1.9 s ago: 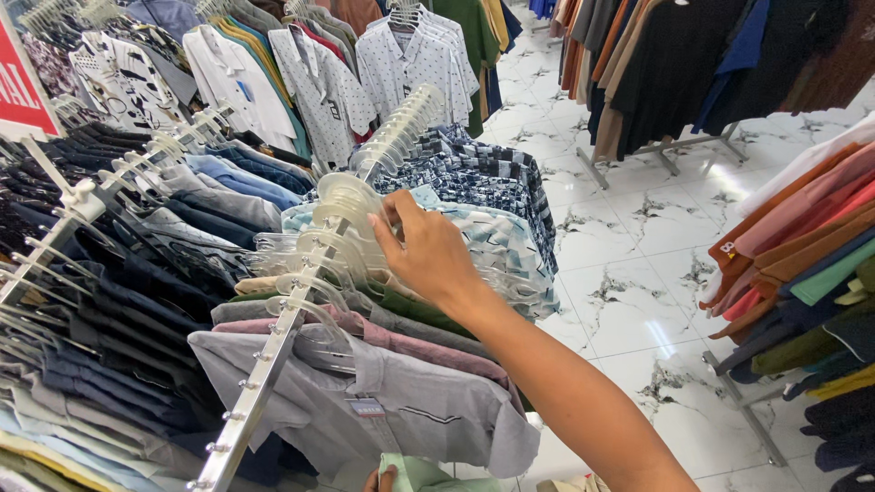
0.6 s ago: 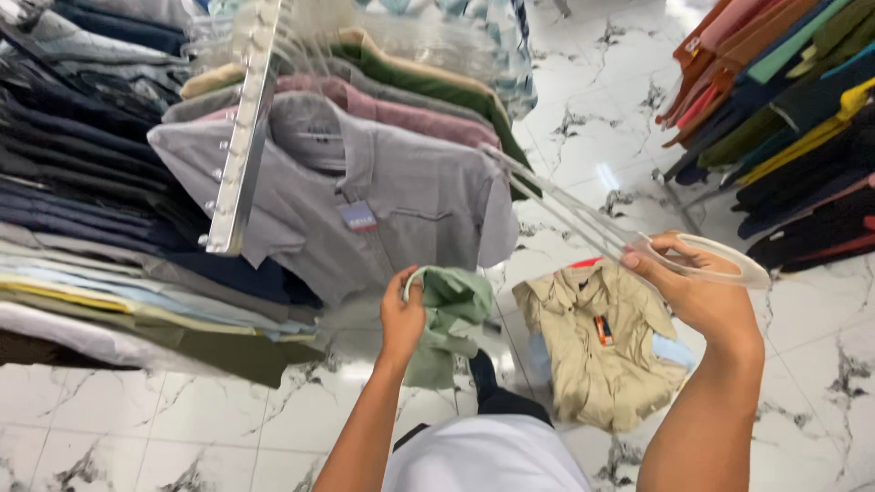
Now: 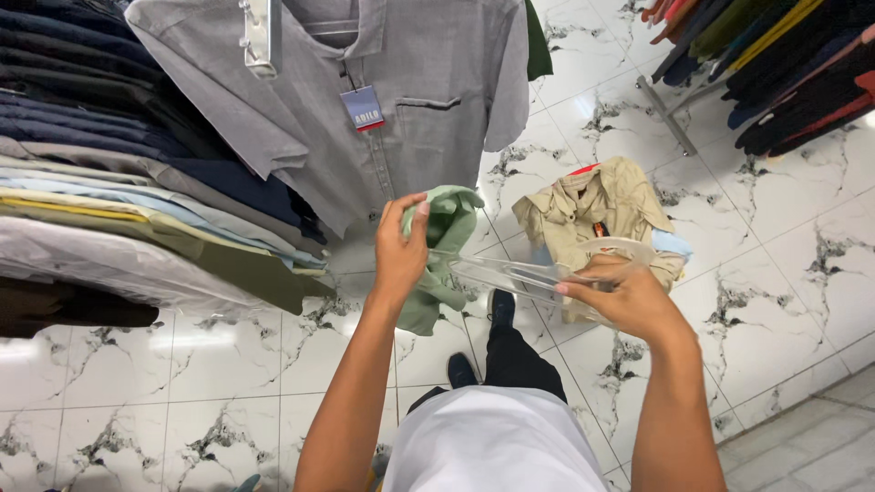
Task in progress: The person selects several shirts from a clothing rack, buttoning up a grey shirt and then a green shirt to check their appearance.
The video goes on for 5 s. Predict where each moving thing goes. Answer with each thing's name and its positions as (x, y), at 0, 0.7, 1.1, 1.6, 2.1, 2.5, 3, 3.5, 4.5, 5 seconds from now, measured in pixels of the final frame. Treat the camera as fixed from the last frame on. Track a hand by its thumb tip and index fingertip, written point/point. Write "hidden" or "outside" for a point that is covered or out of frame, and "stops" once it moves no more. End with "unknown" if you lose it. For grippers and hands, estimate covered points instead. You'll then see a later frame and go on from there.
light green button-up shirt: (437, 257) (406, 298) (484, 283) (420, 279) (406, 302) (403, 303) (408, 292) (417, 281) (406, 277) (407, 252)
clear plastic hanger: (561, 280) (542, 294) (558, 292) (491, 288) (414, 295) (397, 281) (401, 273) (397, 268) (359, 256) (366, 235)
left hand: (416, 206)/(425, 197) (499, 292)/(519, 275) (465, 287)/(468, 276) (453, 291)/(443, 266) (406, 284)/(408, 264) (381, 279)/(382, 276) (381, 275)/(389, 264) (381, 271)/(387, 266) (358, 268)/(357, 261) (354, 248)/(349, 247)
right hand: (564, 288)/(566, 286) (521, 301)/(530, 293) (544, 285)/(548, 289) (472, 276)/(483, 274) (424, 293)/(431, 283) (457, 276)/(462, 264) (465, 260)/(486, 252) (471, 233)/(486, 235) (494, 222)/(483, 212) (494, 238)/(487, 228)

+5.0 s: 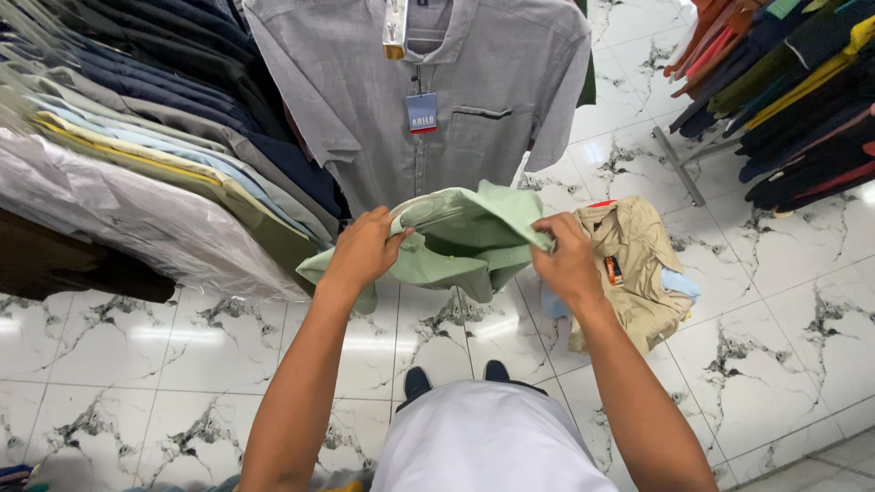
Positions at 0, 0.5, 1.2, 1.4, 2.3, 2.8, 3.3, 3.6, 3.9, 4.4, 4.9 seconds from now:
light green button-up shirt: (454, 246) (444, 271) (407, 215) (400, 199) (395, 179) (416, 183) (427, 175) (421, 178) (415, 191) (417, 199) (414, 201)
clear plastic hanger: (431, 219) (444, 244) (406, 80) (391, 55) (398, 133) stops
left hand: (406, 236)/(399, 235) (426, 250)/(426, 248) (330, 127)/(329, 100) (321, 109)/(331, 96) (340, 153)/(331, 138) (404, 219)/(388, 198) (419, 204)/(405, 193) (420, 210)/(418, 209) (421, 233)/(418, 226) (423, 256)/(424, 247) (422, 266)/(424, 262)
right hand: (536, 243)/(532, 233) (499, 246)/(509, 209) (474, 133)/(491, 118) (467, 114)/(474, 102) (457, 125)/(469, 92) (411, 229)/(421, 221) (436, 209)/(440, 211) (432, 217)/(435, 215) (432, 234)/(428, 234) (439, 259)/(441, 254) (446, 270)/(446, 267)

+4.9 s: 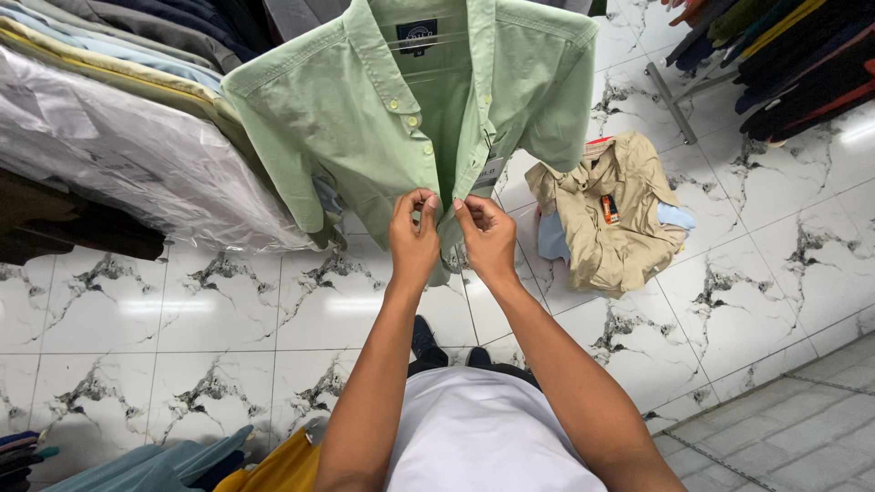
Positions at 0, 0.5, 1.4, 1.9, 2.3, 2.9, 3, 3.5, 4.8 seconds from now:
left hand: (433, 199)/(435, 196) (449, 213)/(451, 208) (448, 213)/(447, 209) (451, 211)/(451, 201) (441, 204)/(448, 201) (445, 197)/(440, 192) (441, 191)/(432, 181) (435, 183)/(423, 166) (437, 182)/(437, 178)
right hand: (457, 203)/(457, 201) (459, 217)/(460, 213) (459, 214)/(461, 207) (464, 202)/(461, 203) (455, 204)/(454, 201) (464, 188)/(460, 188) (465, 187)/(461, 185) (466, 184)/(462, 180) (448, 183)/(451, 185)

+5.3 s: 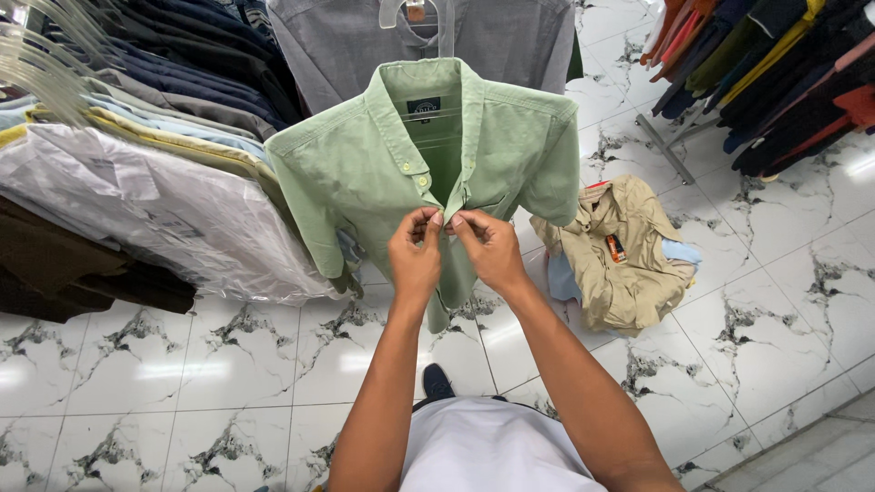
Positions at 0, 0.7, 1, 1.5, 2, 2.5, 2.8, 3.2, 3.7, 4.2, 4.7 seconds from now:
left hand: (439, 216)/(438, 210) (447, 212)/(445, 207) (435, 209)/(438, 206) (434, 208)/(438, 205) (441, 210)/(443, 208) (434, 173)/(417, 166) (424, 169)/(418, 162) (448, 172)/(442, 167) (452, 171)/(451, 168) (443, 169)/(446, 169) (444, 175)/(448, 174)
right hand: (453, 218)/(448, 219) (447, 220)/(452, 213) (446, 214)/(449, 206) (451, 208)/(451, 210) (459, 178)/(476, 164) (465, 181)/(472, 168) (458, 188)/(471, 173) (457, 177)/(480, 159) (459, 176)/(485, 157) (449, 179)/(471, 156) (455, 174)/(479, 150)

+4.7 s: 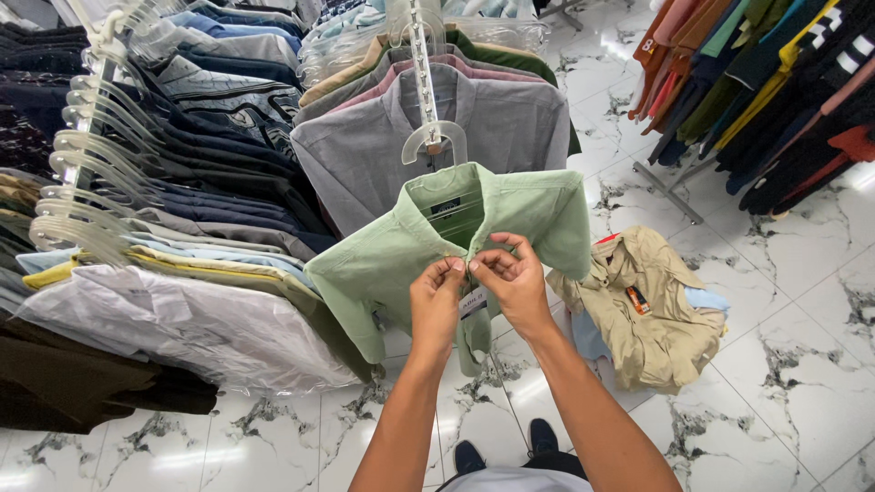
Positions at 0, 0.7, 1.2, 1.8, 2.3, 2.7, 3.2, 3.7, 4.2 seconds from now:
light green button-up shirt: (451, 257) (469, 243) (476, 243) (478, 243) (470, 241) (470, 237) (476, 237) stops
left hand: (461, 264)/(465, 262) (492, 250)/(482, 243) (480, 247)/(483, 244) (489, 248)/(485, 236) (487, 247)/(488, 231) (477, 241)/(482, 229) (478, 236)/(480, 225) (478, 230)/(483, 220) (473, 231)/(475, 219)
right hand: (472, 263)/(492, 237) (488, 248)/(502, 225) (492, 250)/(507, 237) (491, 243)/(505, 227) (488, 241)/(511, 230) (486, 237)/(508, 227) (487, 237)/(504, 220) (492, 232)/(515, 195) (489, 235)/(505, 208)

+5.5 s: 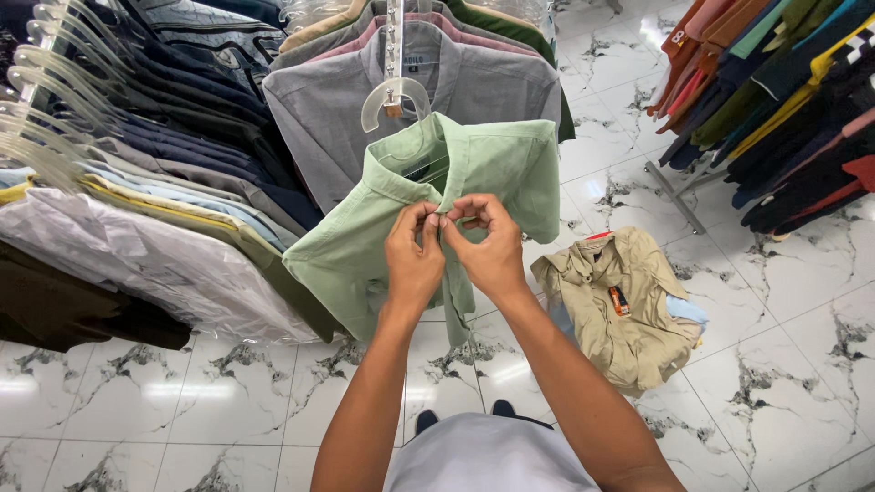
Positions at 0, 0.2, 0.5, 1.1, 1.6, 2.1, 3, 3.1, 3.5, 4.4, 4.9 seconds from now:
light green button-up shirt: (429, 219) (429, 216) (433, 216) (425, 230) (410, 218) (418, 222) (419, 229) (415, 226) (411, 216) (411, 247) (417, 252)
clear plastic hanger: (410, 134) (410, 134) (410, 134) (410, 134) (401, 139) (398, 148) (400, 167) (400, 167) (400, 167) hidden hidden
left hand: (430, 214)/(437, 206) (430, 212)/(437, 207) (431, 211)/(440, 206) (395, 202)/(398, 190) (349, 167)/(349, 159) (303, 223)/(288, 207) (334, 289)/(352, 306) (334, 302)/(368, 306) (363, 278)/(338, 278) (327, 290)/(315, 293) (343, 301)/(335, 306)
right hand: (443, 220)/(457, 205) (444, 218)/(461, 202) (447, 216)/(476, 220) (483, 171)/(489, 173) (456, 154)/(457, 149) (525, 186)/(529, 166) (513, 248)/(518, 253) (505, 249)/(502, 245) (502, 233)/(513, 211) (507, 249)/(515, 246) (508, 270)/(511, 266)

